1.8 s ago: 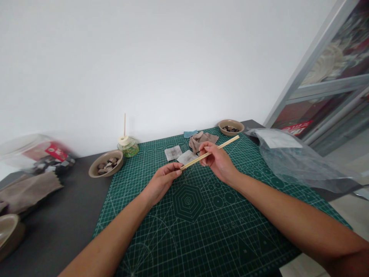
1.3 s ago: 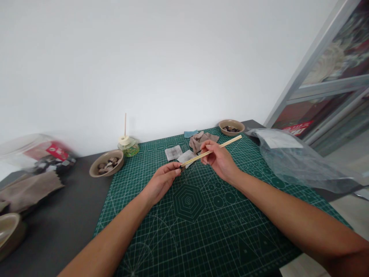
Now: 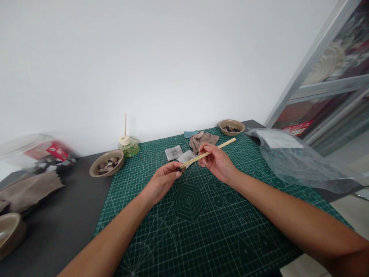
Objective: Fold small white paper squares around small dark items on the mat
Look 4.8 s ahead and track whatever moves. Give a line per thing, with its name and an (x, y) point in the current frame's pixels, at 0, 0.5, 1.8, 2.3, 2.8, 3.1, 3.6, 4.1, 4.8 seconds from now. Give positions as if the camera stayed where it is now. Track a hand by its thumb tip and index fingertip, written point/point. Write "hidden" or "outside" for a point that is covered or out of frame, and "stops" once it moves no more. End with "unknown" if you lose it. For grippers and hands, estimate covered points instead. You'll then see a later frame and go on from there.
small dark stone: (182, 169) (182, 169) (181, 168) (180, 167) (182, 170) (181, 169) (182, 173) (185, 177) (191, 180)
left hand: (182, 174)/(183, 167) (182, 173)/(183, 167) (182, 174)/(182, 167) (180, 172)/(180, 166) (183, 175)/(181, 170) (181, 173)/(180, 168) (180, 176)/(181, 172) (182, 179)/(185, 176) (180, 185)/(192, 175)
right hand: (204, 148)/(201, 151) (205, 147)/(202, 149) (205, 147)/(203, 150) (206, 146)/(203, 149) (203, 147)/(201, 153) (203, 149)/(200, 153) (202, 151)/(200, 155) (199, 154)/(196, 159) (207, 147)/(204, 151)

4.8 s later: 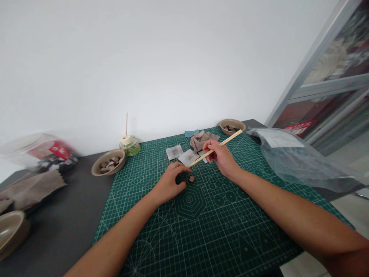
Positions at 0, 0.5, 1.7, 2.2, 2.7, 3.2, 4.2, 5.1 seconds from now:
small dark stone: (191, 178) (189, 179) (186, 173) (180, 163) (179, 163) stops
left hand: (181, 184)/(193, 174) (182, 185)/(193, 180) (187, 177)/(187, 174) (182, 168)/(180, 162) (181, 168)/(180, 161) stops

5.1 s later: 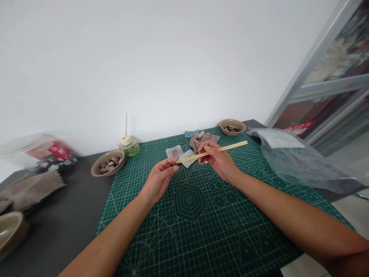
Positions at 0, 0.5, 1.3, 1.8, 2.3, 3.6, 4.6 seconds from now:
pair of thin wooden sticks: (212, 152) (209, 151) (205, 152) (206, 153) (206, 154) (211, 162) (213, 159)
right hand: (204, 146)/(201, 152) (203, 146)/(198, 153) (201, 148)/(195, 154) (201, 149)/(195, 155) (200, 151)/(194, 157) (199, 161)/(193, 165) (202, 157)/(196, 161)

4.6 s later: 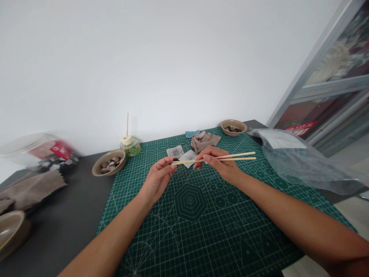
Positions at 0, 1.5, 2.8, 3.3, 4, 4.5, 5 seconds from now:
right hand: (203, 157)/(197, 162) (206, 156)/(199, 162) (206, 152)/(199, 158) (205, 154)/(198, 160) (205, 152)/(197, 158) (204, 151)/(197, 158) (205, 147)/(198, 155)

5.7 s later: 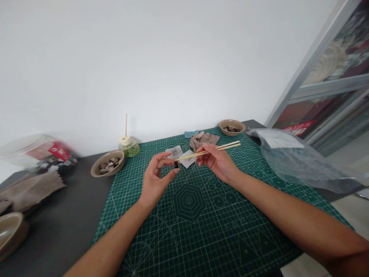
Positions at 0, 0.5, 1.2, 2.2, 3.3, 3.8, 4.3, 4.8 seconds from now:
pair of thin wooden sticks: (208, 152) (205, 154) (212, 154) (210, 152) (217, 147) (214, 146) (211, 154) (210, 149)
small dark stone: (176, 165) (176, 165) (178, 167) (175, 164) (176, 164) (184, 148) (226, 116) hidden
left hand: (178, 169)/(170, 155) (178, 168)/(170, 155) (179, 170)/(172, 156) (177, 168)/(168, 154) (178, 168)/(171, 156) (187, 151)/(181, 143) (231, 118)/(228, 115) (189, 130)/(187, 134)
right hand: (204, 145)/(198, 153) (202, 147)/(197, 155) (205, 149)/(199, 158) (206, 145)/(201, 152) (207, 140)/(202, 150) (206, 141)/(200, 146) (202, 144)/(195, 147) (205, 140)/(196, 145)

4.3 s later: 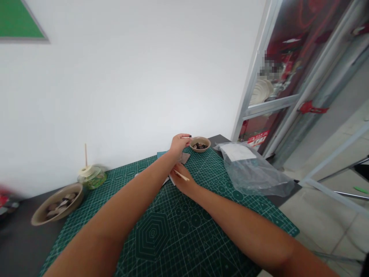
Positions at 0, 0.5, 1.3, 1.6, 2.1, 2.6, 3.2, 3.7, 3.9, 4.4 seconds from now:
pair of thin wooden sticks: (180, 175) (178, 170) (104, 155) (92, 153) (73, 162) stops
left hand: (194, 138)/(192, 136) (153, 155)/(153, 159) (115, 187)/(120, 202) (106, 186)/(115, 200) (100, 186)/(112, 200) (94, 187)/(112, 198) (102, 187)/(113, 202) (53, 181)/(62, 185) (52, 200)/(53, 201) (80, 194)/(79, 191)
right hand: (168, 167)/(161, 170) (169, 164)/(162, 168) (83, 155)/(81, 152) (71, 154)/(74, 153) (56, 157)/(78, 151) (130, 161)/(127, 168) (173, 168)/(178, 177) (173, 171)/(178, 180) stops

